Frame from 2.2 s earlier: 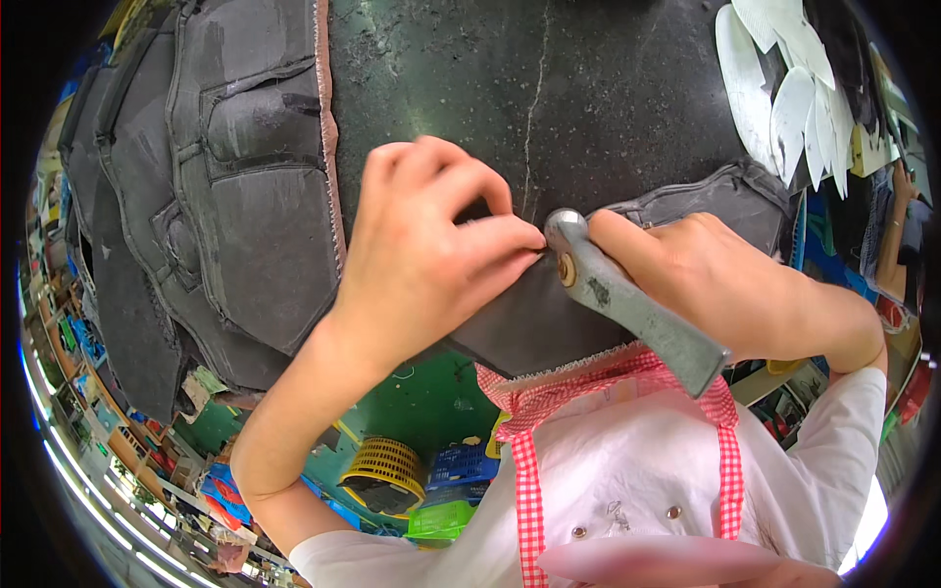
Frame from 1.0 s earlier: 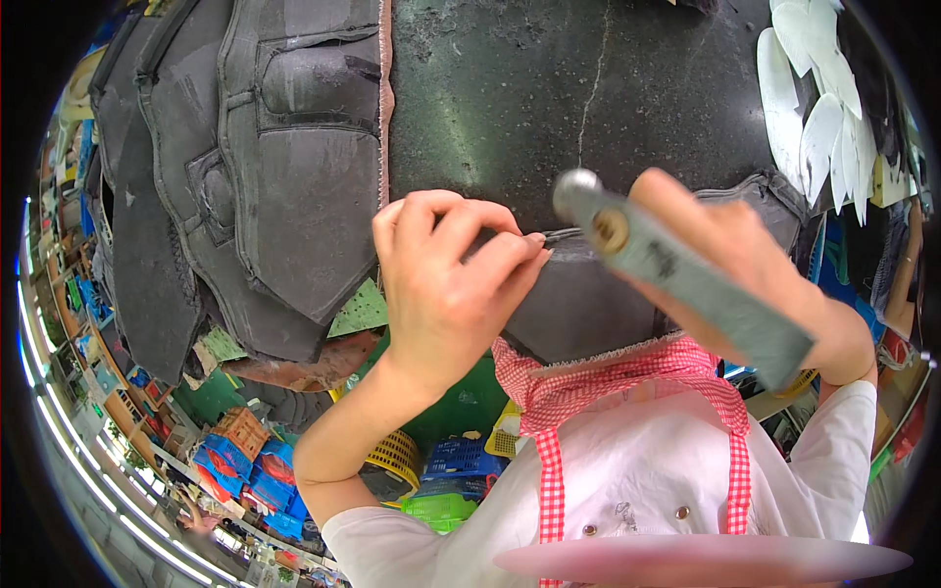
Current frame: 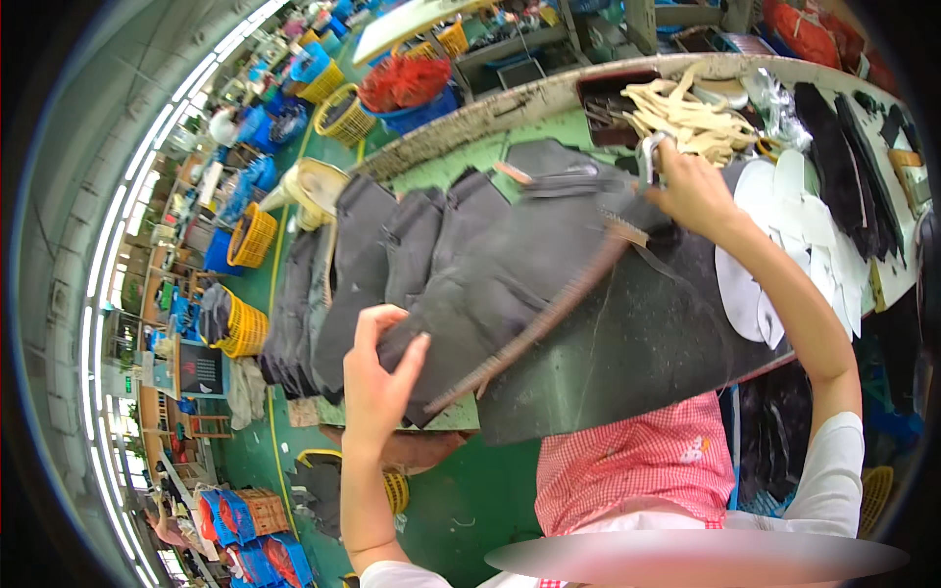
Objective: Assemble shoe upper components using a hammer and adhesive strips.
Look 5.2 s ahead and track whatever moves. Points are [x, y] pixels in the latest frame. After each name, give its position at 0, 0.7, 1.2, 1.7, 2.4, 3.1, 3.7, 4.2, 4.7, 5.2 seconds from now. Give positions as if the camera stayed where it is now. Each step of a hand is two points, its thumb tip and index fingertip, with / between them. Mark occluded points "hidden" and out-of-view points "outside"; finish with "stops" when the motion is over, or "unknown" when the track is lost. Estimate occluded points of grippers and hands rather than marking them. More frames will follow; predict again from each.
hammer with wooden handle: [651, 159] [709, 339] [710, 416] [704, 422] [705, 417] [686, 385] [686, 373] [693, 372] [672, 381] [651, 392]
dark grey shoe upper with tan trim: [507, 279] [440, 280] stops
dark grey shoe upper with tan trim: hidden [641, 385] [596, 449] [609, 428] [597, 430] [593, 434] [590, 437] [595, 443] [589, 445] [582, 442]
left hand: [433, 343]/[412, 311] [614, 373]/[619, 324] [598, 414]/[581, 388] [591, 411]/[634, 367] [635, 375]/[641, 360] [631, 386]/[633, 377] [618, 389]/[623, 377] [618, 399]/[619, 390] [601, 408]/[610, 394] [578, 407]/[589, 397]
right hand: [642, 190]/[661, 164] [710, 384]/[691, 338] [703, 426]/[707, 400] [697, 444]/[701, 411] [690, 440]/[700, 402] [687, 392]/[683, 372] [687, 397]/[678, 371] [669, 385]/[676, 356] [671, 404]/[662, 374] [651, 413]/[645, 387]

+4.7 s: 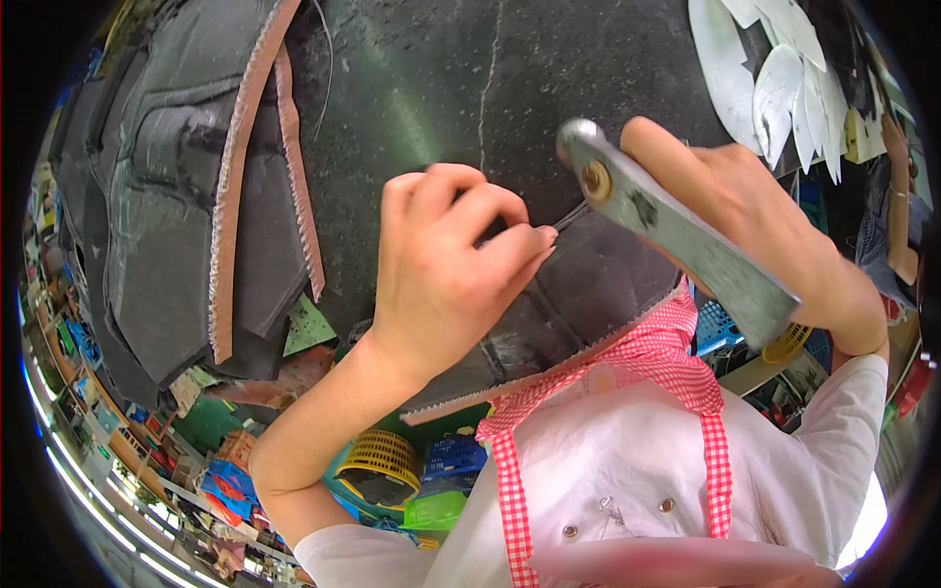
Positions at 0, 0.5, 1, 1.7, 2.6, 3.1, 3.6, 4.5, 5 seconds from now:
hammer with wooden handle: [647, 212] [609, 230] [576, 246] [749, 194] [669, 175] [626, 229] [594, 292] [559, 276] [522, 341]
dark grey shoe upper with tan trim: [522, 323] [511, 321] [518, 319] [569, 286] [609, 276] [609, 286] [605, 298] [591, 316] [580, 316]
left hand: [524, 253]/[537, 233] [486, 258]/[502, 244] [473, 270]/[476, 252] [516, 262]/[525, 252] [527, 233]/[537, 217] [508, 235]/[515, 214] [503, 264]/[511, 240] [460, 290]/[465, 272] [444, 299]/[440, 282]
right hand: [647, 248]/[630, 201] [616, 263]/[603, 224] [599, 269]/[581, 224] [683, 240]/[702, 199] [653, 213]/[645, 183] [635, 251]/[614, 209] [608, 271]/[602, 229] [597, 298]/[564, 253] [546, 321]/[540, 282]

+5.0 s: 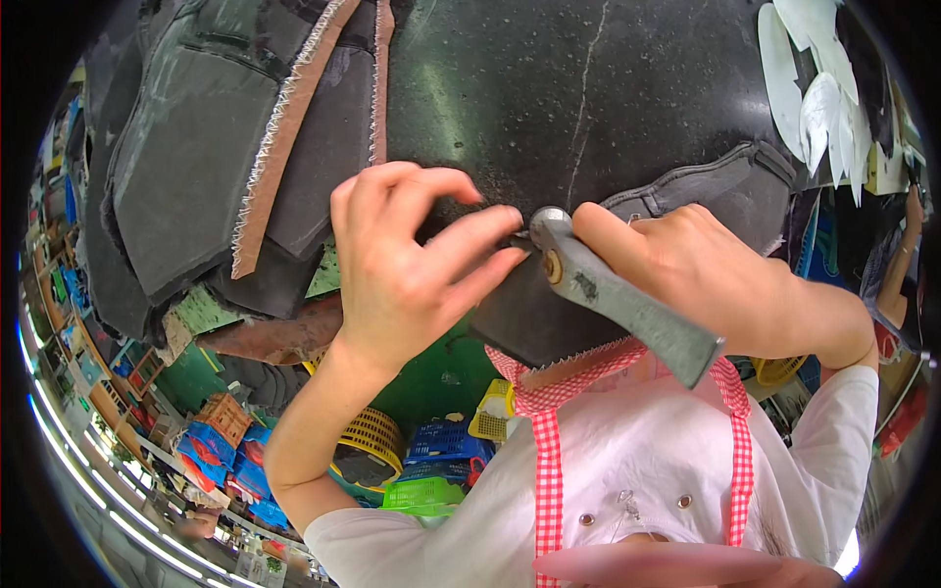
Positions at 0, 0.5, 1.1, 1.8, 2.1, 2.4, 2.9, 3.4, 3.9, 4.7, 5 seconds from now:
hammer with wooden handle: [603, 291] [595, 278] [615, 257] outside outside stops
dark grey shoe upper with tan trim: [632, 287] [620, 297] [622, 289] [595, 217] [445, 135] [523, 128] [682, 143] [671, 147] [662, 132] [667, 130] [652, 143]
white notched heel stiffener: hidden hidden hidden hidden hidden [816, 81] [858, 78] [679, 123] [653, 154] [640, 34] hidden
left hand: [494, 254]/[499, 232] [496, 259]/[507, 240] [523, 254]/[514, 252] [388, 222]/[394, 182] [303, 196]/[299, 161] [507, 114]/[512, 11] [604, 83]/[631, 41] [600, 102]/[579, 133] [604, 135]/[559, 158] [638, 54]/[612, 26] [633, 121]/[627, 70]
right hand: [610, 282]/[612, 239] [610, 284]/[606, 232] [624, 275]/[601, 225] outside outside [817, 66]/[830, 57] unknown

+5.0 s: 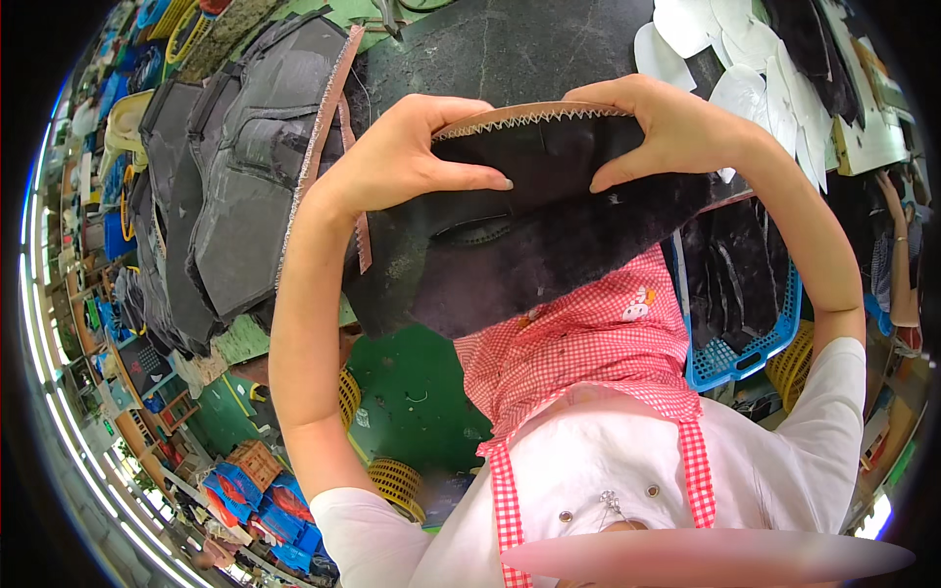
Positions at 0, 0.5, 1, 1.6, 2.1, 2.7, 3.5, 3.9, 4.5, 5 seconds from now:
dark grey shoe upper with tan trim: [537, 198] [546, 195] [539, 208] [536, 218] [558, 286] [547, 161] stops
left hand: [508, 187]/[509, 146] [542, 149]/[538, 87] [551, 145]/[526, 115] [514, 151]/[490, 143] [503, 255]/[502, 223] [519, 280]/[535, 251] [459, 14]/[468, 3] [490, 52]/[489, 29] [489, 55]/[492, 36] [482, 51]/[488, 33]
right hand: [592, 183]/[553, 132] [588, 99]/[618, 58] [601, 146]/[609, 102] [571, 171]/[554, 120] [621, 234]/[583, 198] outside outside outside [508, 1]/outside outside

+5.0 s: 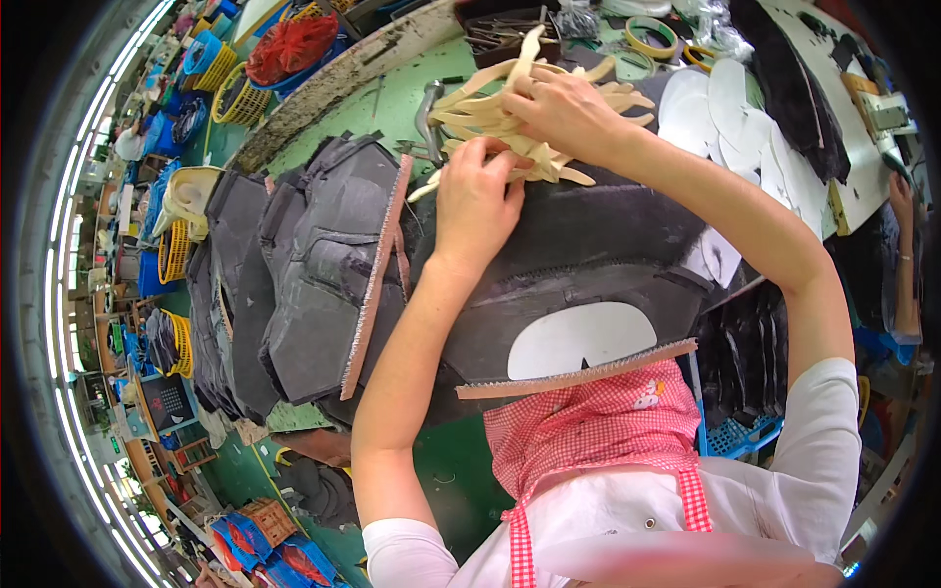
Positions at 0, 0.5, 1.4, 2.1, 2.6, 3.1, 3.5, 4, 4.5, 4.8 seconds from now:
dark grey shoe upper with tan trim: [570, 287] [570, 287] [570, 287] [570, 287] [570, 287] [570, 287] [570, 287] [570, 287] [582, 310] [587, 345]
white notched heel stiffener: [582, 341] [582, 341] [582, 341] [582, 341] [582, 341] [582, 341] [582, 341] [582, 341] [580, 350] [593, 372]
bunch of cream adhesive strips: [518, 115] [525, 120] [515, 116] [524, 123] [513, 140] stops
cream adhesive strip: hidden hidden [595, 133] [496, 201] [509, 202] [430, 187] [423, 214] [432, 222] [698, 215] [644, 312]
cream adhesive strip: hidden hidden [617, 138] [561, 83] [586, 156] [579, 125] [576, 103] [564, 127] hidden hidden
left hand: [517, 183]/[521, 166] [527, 188]/[535, 173] [578, 150]/[575, 137] [484, 225]/[497, 230] [527, 208]/[518, 205] [441, 186]/[420, 207] [432, 215]/[412, 229] [443, 250]/[433, 260] [493, 318]/[490, 307] [487, 338]/[489, 327]
right hand: [525, 124]/[517, 104] [528, 128]/[528, 110] [589, 53]/[570, 49] [562, 86]/[547, 69] [534, 119]/[536, 155] [568, 86]/[577, 143] [572, 92]/[560, 109] [545, 117]/[524, 95] [690, 170]/[683, 209] [669, 310]/[670, 308]

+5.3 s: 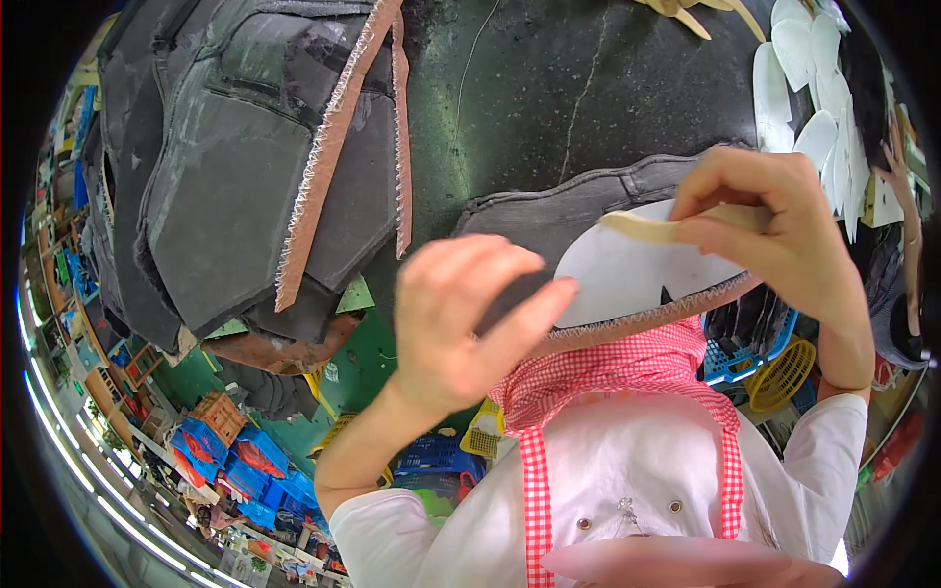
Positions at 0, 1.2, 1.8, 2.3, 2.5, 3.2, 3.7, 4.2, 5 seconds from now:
dark grey shoe upper with tan trim: [625, 235] [620, 241] [644, 224] [613, 207] [613, 196] [609, 276] [591, 259] [639, 257] [635, 253]
white notched heel stiffener: [647, 272] [674, 257] [690, 250] [668, 256] [664, 256] hidden hidden hidden hidden
cream adhesive strip: [691, 228] [616, 206] [615, 191] [622, 202] [607, 198] hidden hidden hidden hidden
left hand: [527, 304]/[561, 288] [615, 319]/[653, 238] [622, 301]/[651, 235] [606, 306]/[643, 270] [613, 296]/[622, 267] [466, 247]/[452, 213] [437, 208]/[500, 181] [564, 345]/[536, 203] [609, 314]/[668, 253]
right hand: [693, 237]/[696, 215] [716, 192]/[729, 172] [720, 190]/[738, 148] [718, 291]/[701, 266] [720, 255]/[709, 208] [670, 299]/[668, 271] [628, 305]/[592, 240] [742, 288]/[756, 202] [743, 233]/[734, 202]

